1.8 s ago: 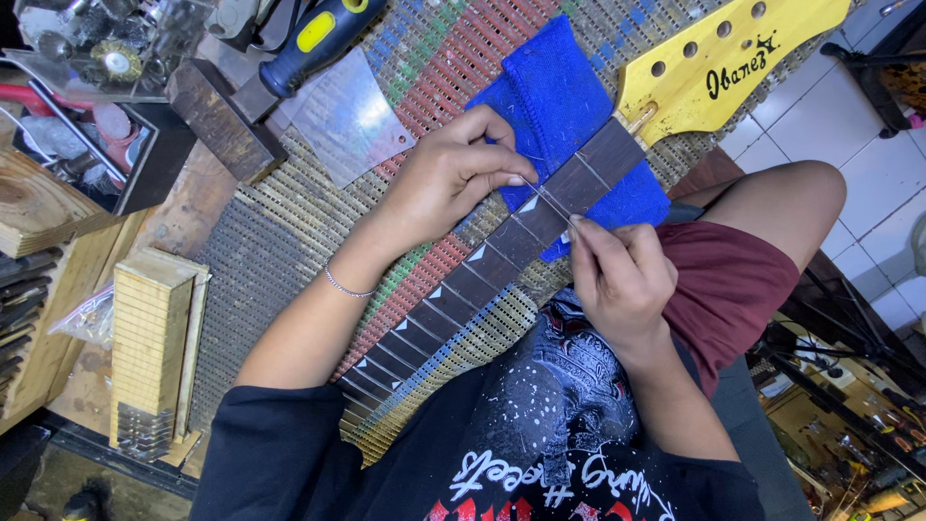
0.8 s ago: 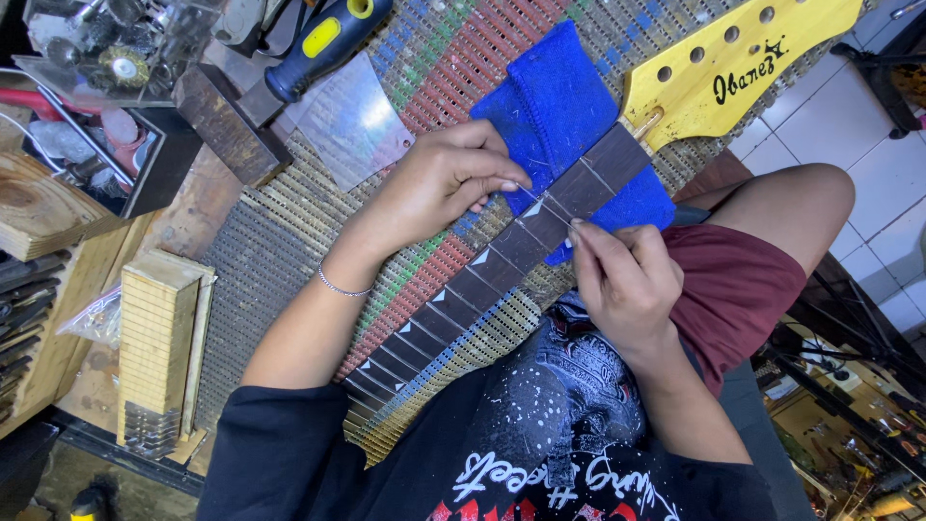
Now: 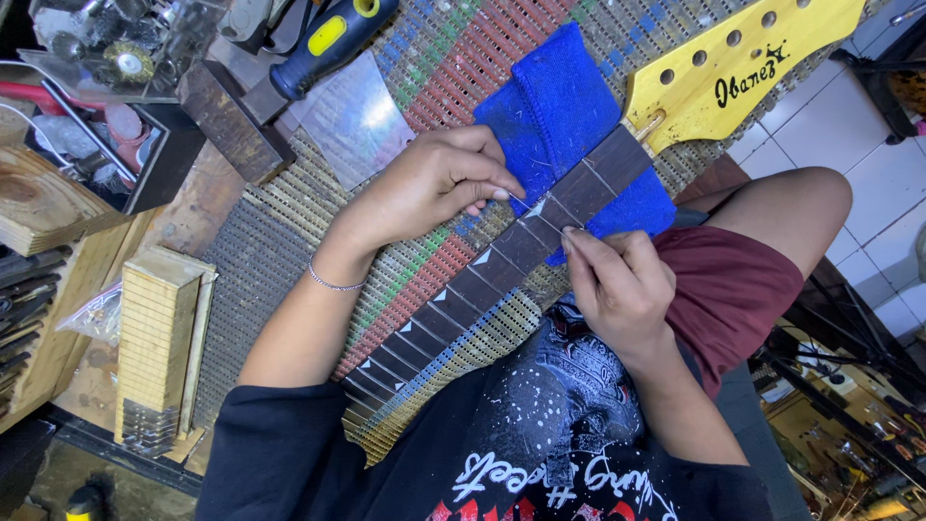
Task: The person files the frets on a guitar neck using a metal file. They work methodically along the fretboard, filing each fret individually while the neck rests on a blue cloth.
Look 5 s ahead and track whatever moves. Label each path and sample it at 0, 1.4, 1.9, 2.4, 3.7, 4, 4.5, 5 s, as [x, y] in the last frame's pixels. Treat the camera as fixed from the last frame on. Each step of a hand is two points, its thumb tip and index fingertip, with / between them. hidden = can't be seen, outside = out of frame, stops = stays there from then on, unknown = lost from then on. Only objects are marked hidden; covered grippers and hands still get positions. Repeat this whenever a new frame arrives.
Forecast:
flat metal file blade: [541, 217] [554, 228] [551, 231] [550, 230] [540, 230] [541, 231] [556, 252] [573, 280]
left hand: [512, 194]/[523, 198] [528, 205]/[534, 206] [526, 205]/[531, 203] [529, 211]/[529, 205] [516, 258]/[536, 215] stops
right hand: [567, 242]/[565, 237] [577, 249]/[577, 244] [571, 251]/[569, 240] [575, 251]/[553, 231] [584, 271]/[552, 229] [581, 285]/[554, 240] [606, 303]/[571, 259] [640, 342]/[591, 289]

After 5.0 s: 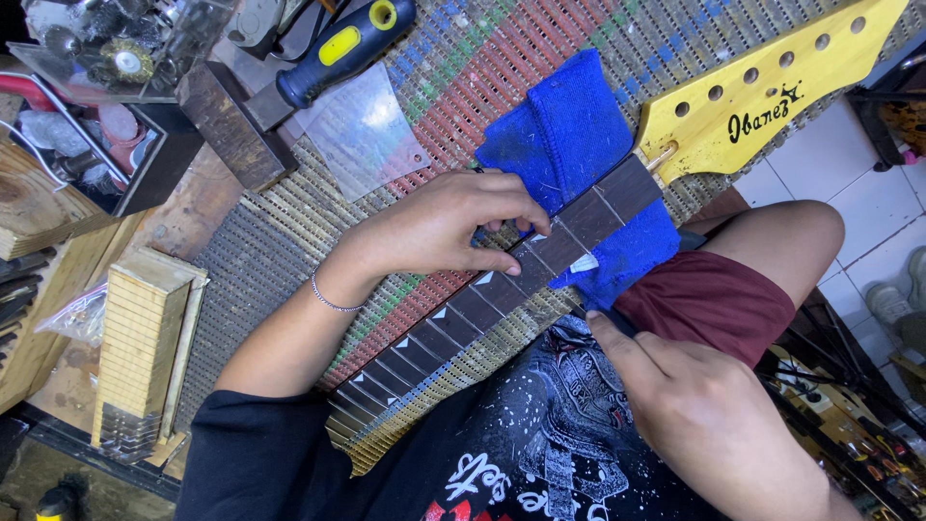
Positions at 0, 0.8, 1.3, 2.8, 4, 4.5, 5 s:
flat metal file blade: [577, 301] [553, 255] [541, 256] [551, 261] [592, 288] [551, 256] [550, 257]
right hand: [642, 368]/[596, 312] [587, 296]/[568, 263] [574, 312]/[556, 265] [582, 303]/[568, 273] [623, 342]/[605, 301] [577, 297]/[570, 268] [580, 297]/[567, 268]

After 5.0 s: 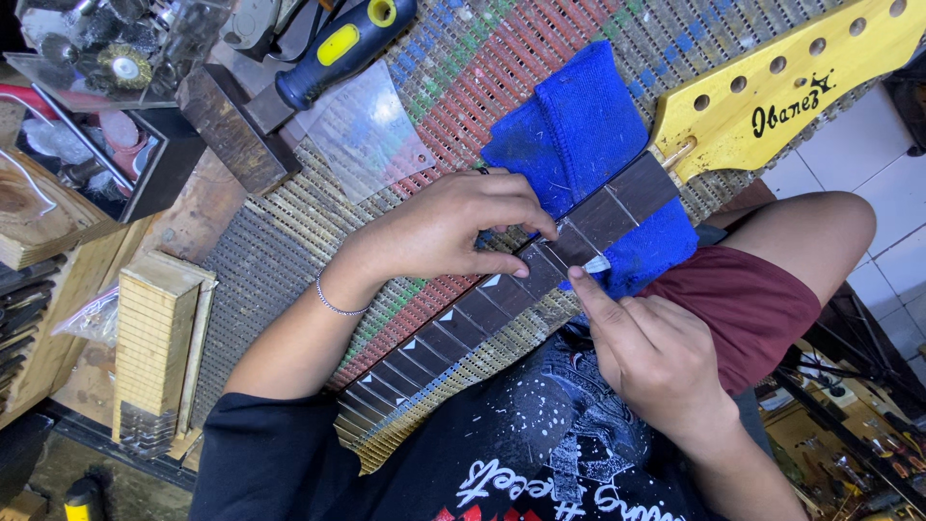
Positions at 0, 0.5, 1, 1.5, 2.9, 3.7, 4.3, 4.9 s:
flat metal file blade: [560, 260] [558, 265] [604, 304] [566, 255] [560, 260] [561, 267] stops
left hand: [529, 277]/[551, 239] [531, 275]/[551, 240] [531, 271]/[552, 239] [553, 233]/[540, 226] [543, 223]/[525, 240] [541, 230]/[524, 251] stops
right hand: [591, 302]/[577, 272] [605, 316]/[573, 279] [645, 356]/[619, 316] [581, 273]/[572, 240] [582, 280]/[570, 257] [582, 290]/[574, 269] stops

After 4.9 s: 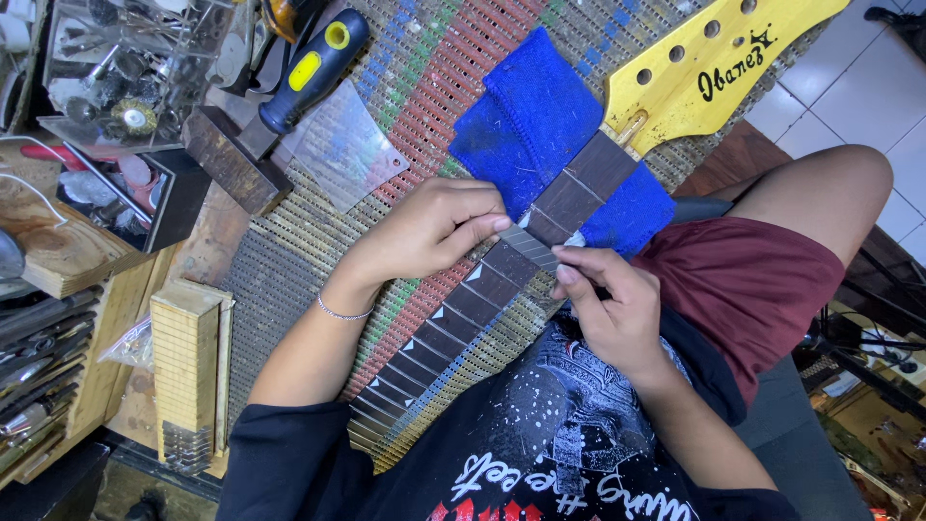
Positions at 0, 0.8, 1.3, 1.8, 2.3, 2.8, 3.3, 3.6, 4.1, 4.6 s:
flat metal file blade: [532, 247] [552, 243] [549, 242] [548, 239] [566, 249] [589, 267] [570, 257] [566, 260] [572, 247] [548, 252]
left hand: [509, 215]/[499, 238] [511, 218]/[508, 223] [506, 266]/[491, 221] [529, 301]/[499, 238] [524, 296]/[503, 237] [524, 293]/[503, 235] [524, 294]/[504, 237] [525, 295]/[504, 242] [531, 284]/[502, 236] [484, 224]/[481, 231]
right hand: [564, 262]/[554, 251] [567, 259]/[563, 224] [574, 257]/[551, 233] [582, 253]/[555, 233] [606, 259]/[575, 243] [624, 276]/[597, 260] [594, 275]/[584, 248] [590, 279]/[579, 252] [598, 270]/[588, 238] [576, 274]/[563, 246]

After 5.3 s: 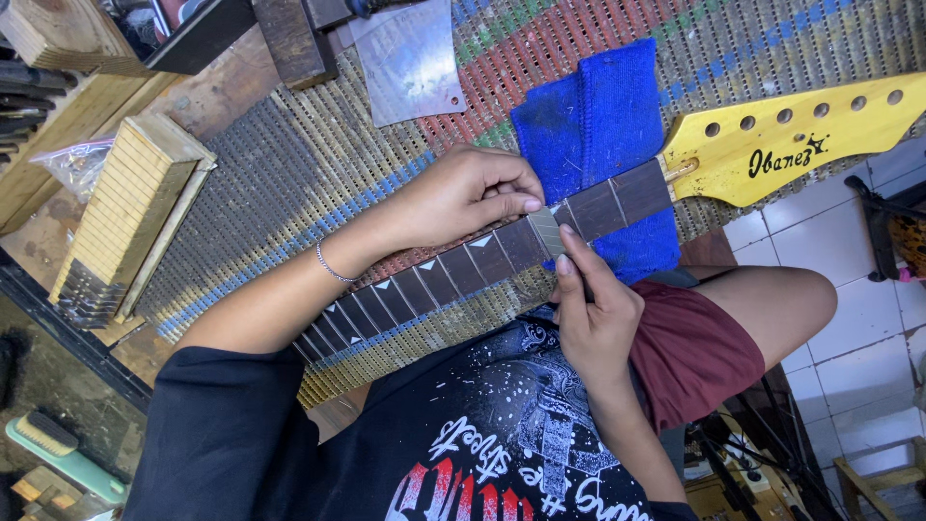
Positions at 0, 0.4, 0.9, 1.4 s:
flat metal file blade: [548, 234] [557, 225] [537, 234] [529, 228]
left hand: [539, 200]/[544, 198] [535, 189]/[528, 202] [522, 204]/[527, 202] [515, 194]/[521, 200]
right hand: [565, 258]/[563, 227] [573, 263]/[575, 229] [553, 270]/[556, 256] [547, 265]/[547, 253]

